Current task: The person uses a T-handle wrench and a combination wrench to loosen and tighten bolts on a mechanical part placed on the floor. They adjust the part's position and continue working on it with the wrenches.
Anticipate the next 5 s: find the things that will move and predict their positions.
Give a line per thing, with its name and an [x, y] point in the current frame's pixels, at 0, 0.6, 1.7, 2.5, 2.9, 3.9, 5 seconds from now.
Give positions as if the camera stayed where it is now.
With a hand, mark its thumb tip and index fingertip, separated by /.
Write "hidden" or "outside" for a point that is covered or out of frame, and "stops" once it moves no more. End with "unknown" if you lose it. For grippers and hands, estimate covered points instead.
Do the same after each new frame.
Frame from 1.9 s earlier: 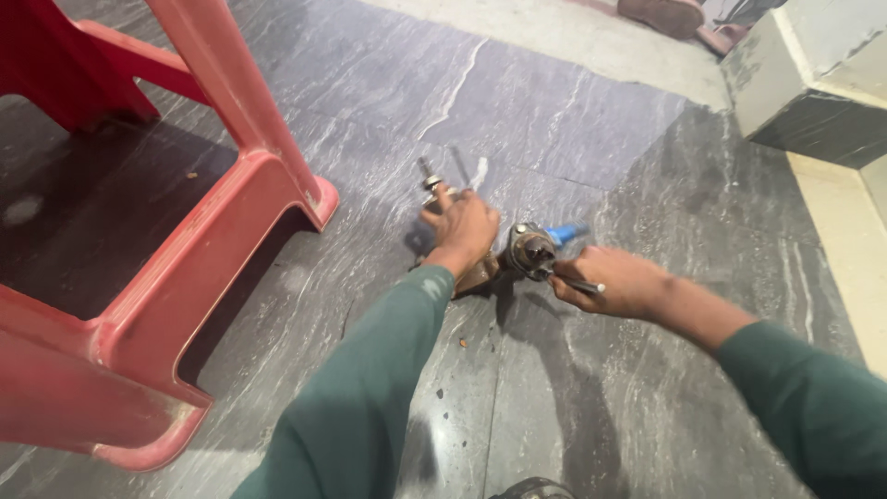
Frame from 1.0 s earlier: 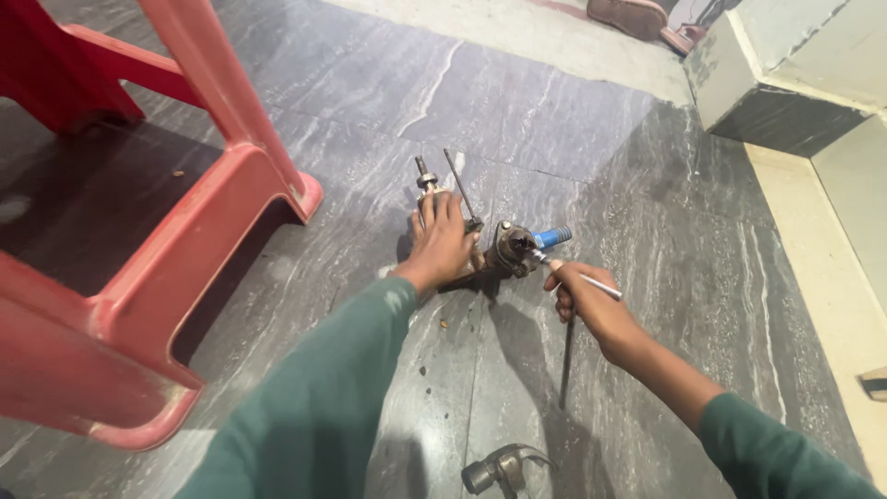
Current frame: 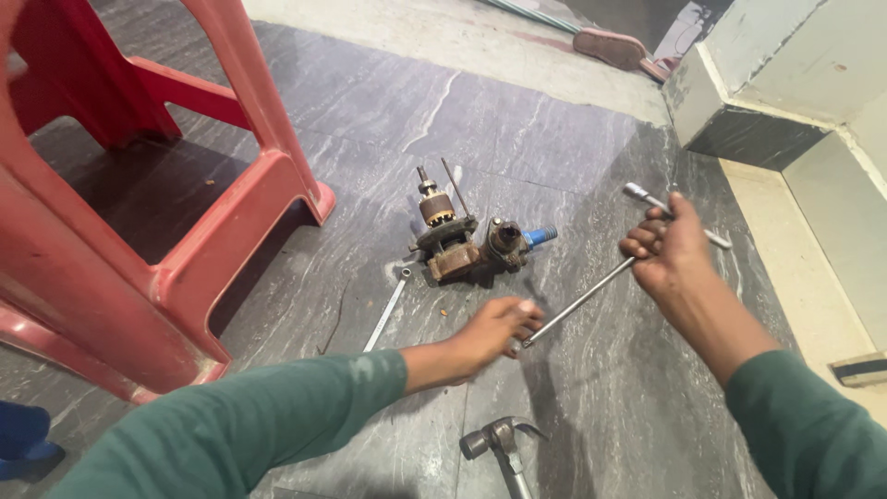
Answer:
T-handle socket wrench: [603, 283] [586, 290] [534, 338] [517, 324] [456, 282] [384, 279] [404, 263]
silver ring spanner: [385, 316] [385, 316] [385, 316] [385, 316] [385, 316] [392, 275] [476, 306]
left hand: [528, 307]/[538, 318] [559, 244]/[553, 228] [497, 281]/[489, 267] [481, 270]/[483, 254] [452, 279]/[462, 313] [376, 272]/[383, 309] [396, 254]/[396, 290]
right hand: [679, 197]/[662, 218] [573, 216]/[568, 244] [506, 266]/[522, 289] [481, 276]/[481, 288] [499, 271]/[489, 277] [374, 309]/[386, 314] [469, 283]/[468, 301]

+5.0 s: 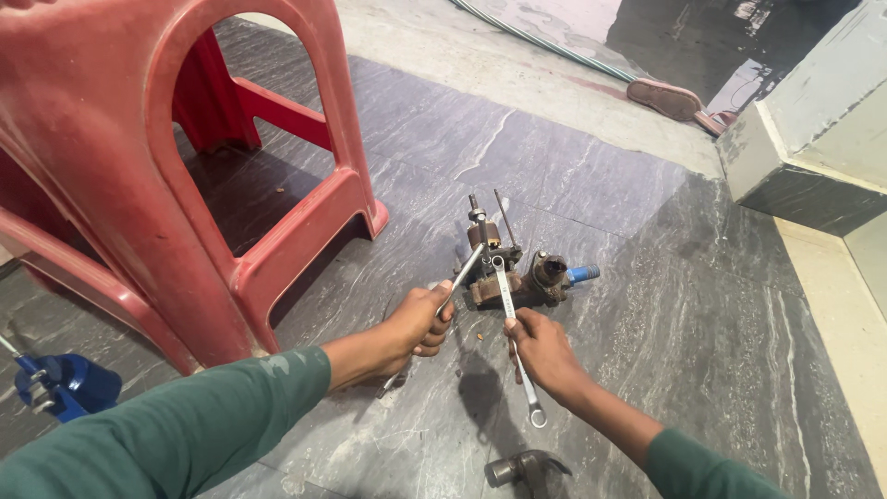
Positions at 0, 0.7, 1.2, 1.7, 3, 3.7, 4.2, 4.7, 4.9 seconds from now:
T-handle socket wrench: [450, 290] [460, 295] [467, 306] [546, 366] [463, 300] [449, 285] [434, 302] [423, 302] [420, 304]
silver ring spanner: [517, 341] [548, 409] [538, 379] stops
red plastic stool: [194, 173] [194, 173] [194, 173] [194, 173] [193, 154] [313, 136] [335, 143] [355, 136] [363, 135]
left hand: [443, 280]/[440, 315] [454, 291]/[442, 328] [464, 313]/[451, 353] [482, 379]/[466, 370] [338, 234]/[308, 239] [397, 267]/[367, 270] [397, 283]/[374, 280] [395, 284]/[369, 276] [393, 283]/[366, 273]
right hand: [511, 317]/[508, 334] [559, 441]/[566, 438] [508, 362]/[499, 387] [559, 301]/[543, 325] [448, 258]/[445, 287] [436, 236]/[435, 264] [417, 245]/[417, 268] [413, 248]/[406, 276] [414, 247]/[401, 270]

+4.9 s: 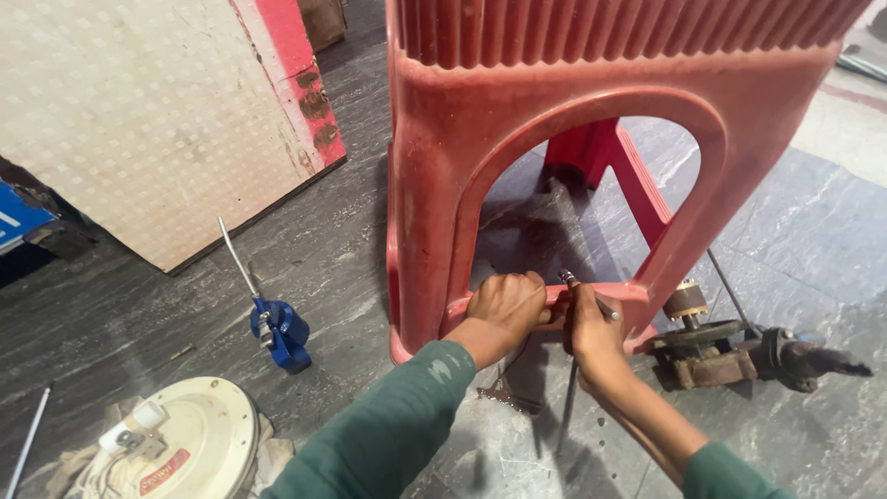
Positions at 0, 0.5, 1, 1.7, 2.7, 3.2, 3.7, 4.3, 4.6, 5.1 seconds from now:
T-handle socket wrench: [577, 347] [593, 351] [579, 346] [601, 303] [568, 330] [568, 307] [576, 315] [561, 323] [572, 317] [594, 328]
red plastic stool: [568, 166] [573, 163] [572, 158] [561, 165] [560, 157] [584, 154] [582, 159] [586, 157] [596, 157] [608, 162]
left hand: [549, 314]/[522, 296] [551, 317]/[522, 292] [552, 329]/[536, 292] [570, 311]/[546, 295] [545, 297]/[537, 286] [539, 314]/[533, 285] [546, 318]/[535, 277] [546, 311]/[537, 276] [549, 309]/[542, 274] [551, 306]/[543, 269]
right hand: [583, 282]/[563, 304] [591, 285]/[572, 304] [573, 256]/[560, 295] [591, 289]/[605, 264] [569, 269]/[575, 259] [572, 288]/[581, 270] [587, 299]/[600, 296] [558, 318]/[559, 322] [563, 312]/[556, 327] [591, 311]/[585, 342]

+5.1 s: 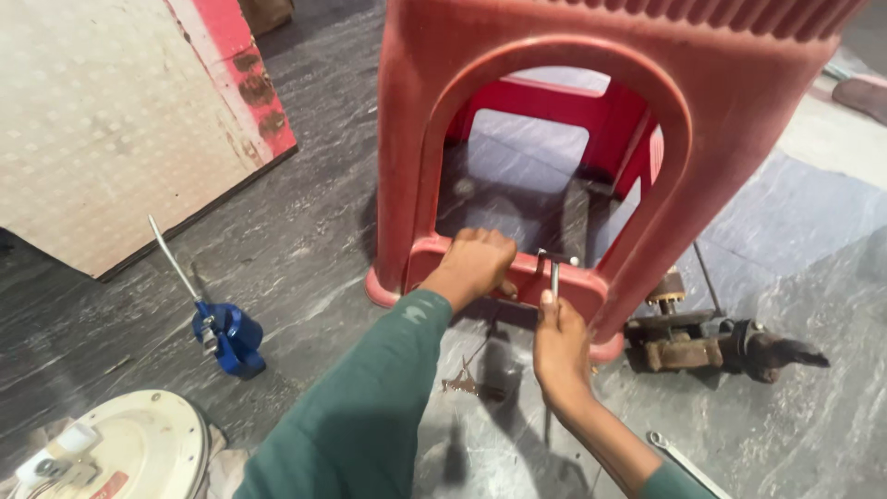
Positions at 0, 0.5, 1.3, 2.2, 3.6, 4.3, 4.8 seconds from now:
T-handle socket wrench: [553, 312] [557, 315] [552, 316] [568, 323] [663, 413] [636, 355] [594, 406]
silver ring spanner: [699, 474] [699, 474] [699, 474] [699, 474] [699, 474] [699, 474] outside
red plastic stool: [561, 146] [558, 147] [562, 144] [587, 154] [431, 172] stops
left hand: [512, 292]/[502, 256] [515, 296]/[504, 257] [514, 298]/[504, 260] [511, 296]/[497, 257] [622, 296]/[599, 282] [658, 352]/[661, 341] [631, 390]/[637, 383]
right hand: [550, 295]/[545, 326] [557, 289]/[545, 319] [553, 293]/[541, 326] [568, 298]/[557, 334] [653, 411]/[657, 411] outside outside/[698, 460]

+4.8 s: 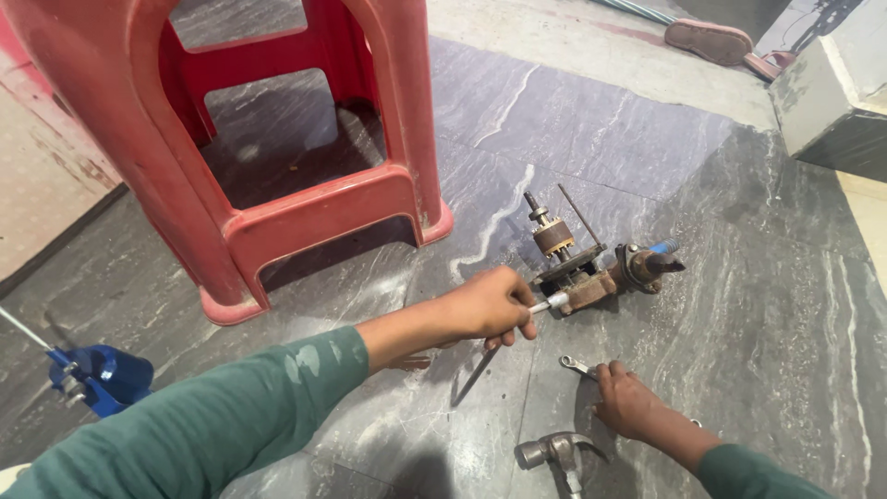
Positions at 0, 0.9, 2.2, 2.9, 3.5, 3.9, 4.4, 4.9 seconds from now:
T-handle socket wrench: [499, 337] [486, 341] [502, 319] [470, 320] [480, 280] [499, 243] [506, 253] [510, 259]
silver ring spanner: [626, 394] [575, 337] [571, 336] [559, 303] [569, 293] [579, 232] [567, 302] [621, 278]
left hand: [524, 314]/[530, 308] [500, 304]/[513, 305] [525, 298]/[528, 307] [510, 306]/[505, 292] [516, 275]/[503, 270] [531, 236]/[520, 229] [534, 255]/[523, 244] [542, 258]/[526, 248]
right hand: [599, 408]/[604, 366] [565, 347]/[576, 354] [553, 333]/[564, 309] [547, 330]/[554, 314] [564, 342]/[562, 333] [572, 294]/[572, 295] [571, 328]/[573, 325] [608, 318]/[607, 319]

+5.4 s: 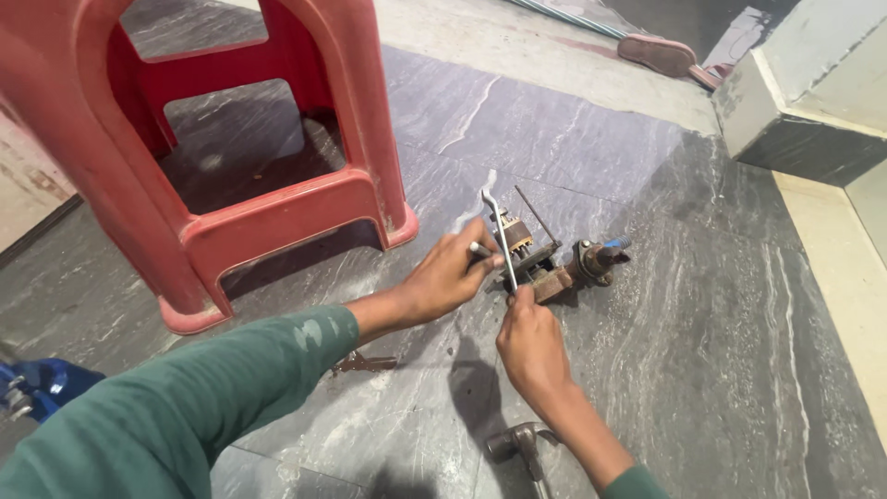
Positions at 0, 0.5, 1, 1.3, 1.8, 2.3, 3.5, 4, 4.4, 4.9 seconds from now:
T-handle socket wrench: [474, 258] [463, 274] [467, 261] [469, 267] [473, 295] [476, 278] [465, 278] [434, 290] [436, 294] [473, 283]
silver ring spanner: [509, 266] [503, 273] [497, 256] [507, 257] [522, 271] [535, 325] [531, 352] [569, 342] stops
claw hammer: [525, 445] [525, 445] [525, 445] [525, 445] [525, 445] [525, 445] [525, 445] [531, 446] [539, 442] [514, 429]
left hand: [498, 260]/[487, 250] [497, 268]/[483, 257] [498, 262]/[482, 251] [508, 269]/[493, 256] [504, 298]/[492, 284] [511, 283]/[495, 264] [501, 266]/[490, 265] [459, 235]/[463, 254] [465, 240]/[466, 265] [489, 251]/[491, 272]
right hand: [514, 306]/[518, 311] [506, 311]/[513, 316] [504, 304]/[511, 313] [526, 342]/[531, 338] [522, 325]/[525, 332] [531, 332]/[537, 334] [543, 392]/[556, 372] [520, 482]/[573, 438] [549, 474]/[579, 422] [527, 409]/[540, 423]

